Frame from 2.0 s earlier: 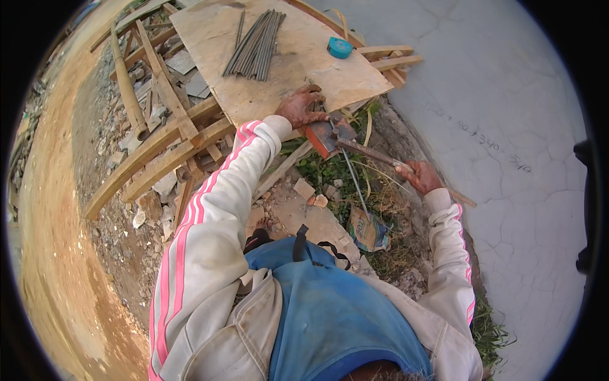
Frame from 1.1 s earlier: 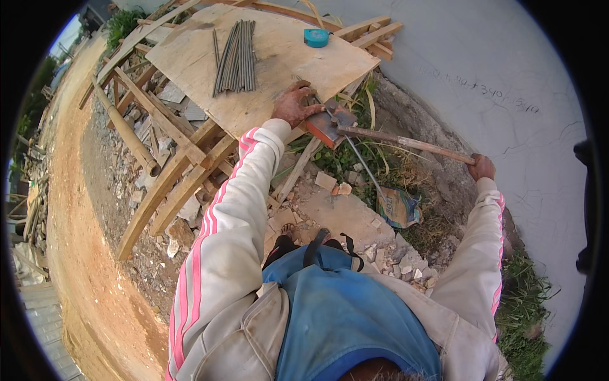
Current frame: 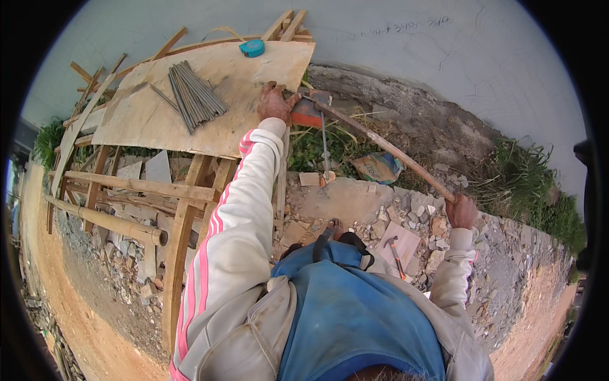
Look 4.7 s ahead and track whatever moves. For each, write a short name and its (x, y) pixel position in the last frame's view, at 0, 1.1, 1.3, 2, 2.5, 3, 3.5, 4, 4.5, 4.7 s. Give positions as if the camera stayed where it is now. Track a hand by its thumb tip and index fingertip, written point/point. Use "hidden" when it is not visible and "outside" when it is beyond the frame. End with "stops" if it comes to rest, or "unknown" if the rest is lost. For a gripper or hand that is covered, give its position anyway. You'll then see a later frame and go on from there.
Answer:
long rusty rebar bending wrench: (375, 137) (366, 149) (366, 149) (361, 161) (350, 160) (344, 163) (355, 152) (409, 115) (411, 110) (399, 76)
bent steel rod: (322, 111) (319, 109) (319, 108) (317, 110) (316, 109) (316, 110) (321, 106) (318, 108) (321, 62) (319, 70)
left hand: (298, 96)/(283, 88) (315, 167)/(298, 156) (310, 165)/(296, 163) (293, 158)/(288, 154) (286, 153)/(282, 149) (282, 157)/(268, 159) (279, 168)/(266, 161) (286, 158)/(284, 146) (308, 121)/(303, 117) (306, 121)/(302, 125)
right hand: (446, 199)/(454, 201) (417, 231)/(431, 236) (416, 229)/(429, 237) (393, 244)/(406, 257) (376, 255)/(389, 268) (368, 263)/(380, 278) (390, 255)/(397, 267) (380, 169)/(386, 182) (388, 131)/(386, 134) (391, 109)/(389, 108)

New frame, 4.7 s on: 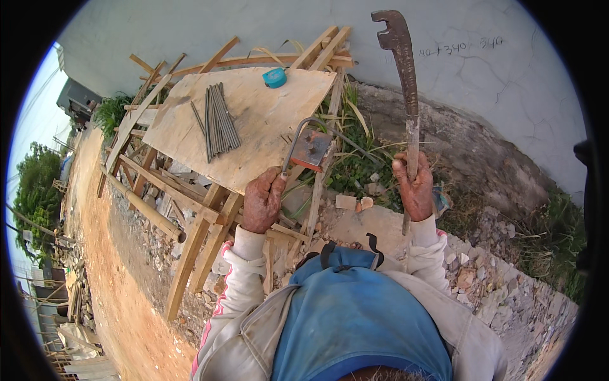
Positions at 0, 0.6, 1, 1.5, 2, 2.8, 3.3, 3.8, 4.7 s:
long rusty rebar bending wrench: (412, 122) (330, 118) (333, 118) (345, 122) (351, 124) (383, 121) (399, 150) (391, 136) (393, 142)
bent steel rod: (308, 119) (298, 140) (303, 140) (304, 141) (307, 142) (309, 142) (305, 142) stops
left hand: (285, 176)/(285, 177) (279, 184)/(272, 177) (277, 191)/(267, 191) (275, 190)/(264, 192) (275, 190)/(264, 189) (294, 155)/(295, 147) stops
right hand: (394, 164)/(397, 160) (349, 160)/(356, 165) (351, 165)/(359, 169) (353, 170)/(359, 176) (355, 170)/(361, 177) (385, 162)/(392, 170) (421, 160)/(427, 152) (415, 129)/(419, 125) (443, 138)/(453, 135)

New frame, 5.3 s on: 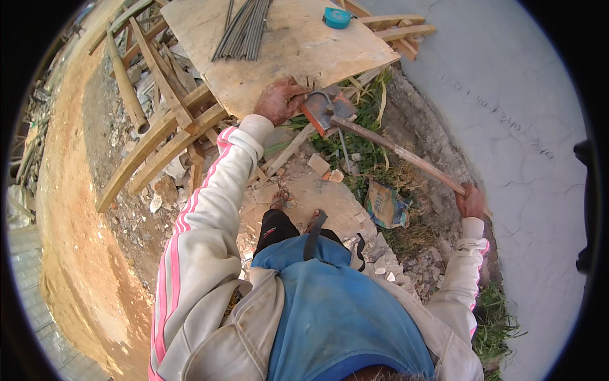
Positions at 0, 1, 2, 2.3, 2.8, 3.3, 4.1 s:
long rusty rebar bending wrench: (401, 151) (371, 192) (351, 188) (341, 188) (344, 193) (337, 195) (384, 251)
bent steel rod: (324, 93) (333, 97) (338, 97) (341, 99) (344, 103) stops
left hand: (303, 98)/(308, 91) (304, 102)/(312, 98) (308, 98)/(320, 92) (310, 100)/(322, 92) (316, 106)/(326, 97) (318, 107)/(326, 97) (340, 117)/(339, 119)
right hand: (455, 188)/(460, 192) (373, 279)/(384, 291) (341, 277)/(348, 296) (320, 277)/(326, 297) (310, 277)/(314, 300) (291, 274)/(294, 298) (303, 242)/(303, 245)

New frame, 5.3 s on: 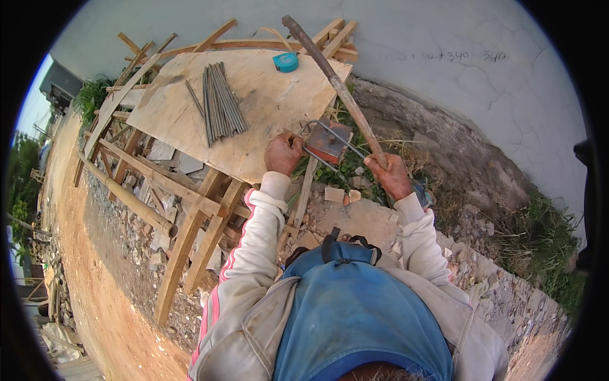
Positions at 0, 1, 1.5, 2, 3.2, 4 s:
long rusty rebar bending wrench: (338, 85) (331, 97) (406, 154) (402, 151) (400, 151) (398, 183)
left hand: (299, 138)/(295, 141) (296, 141)/(294, 135) (297, 140)/(296, 137) (298, 141)/(297, 136) (298, 137)/(296, 135) (321, 166)/(301, 132)
right hand: (366, 160)/(368, 165) (362, 162)/(364, 166) (433, 184)/(438, 184) (442, 160)/(448, 159) (447, 159)/(452, 159) (430, 219)/(444, 224)

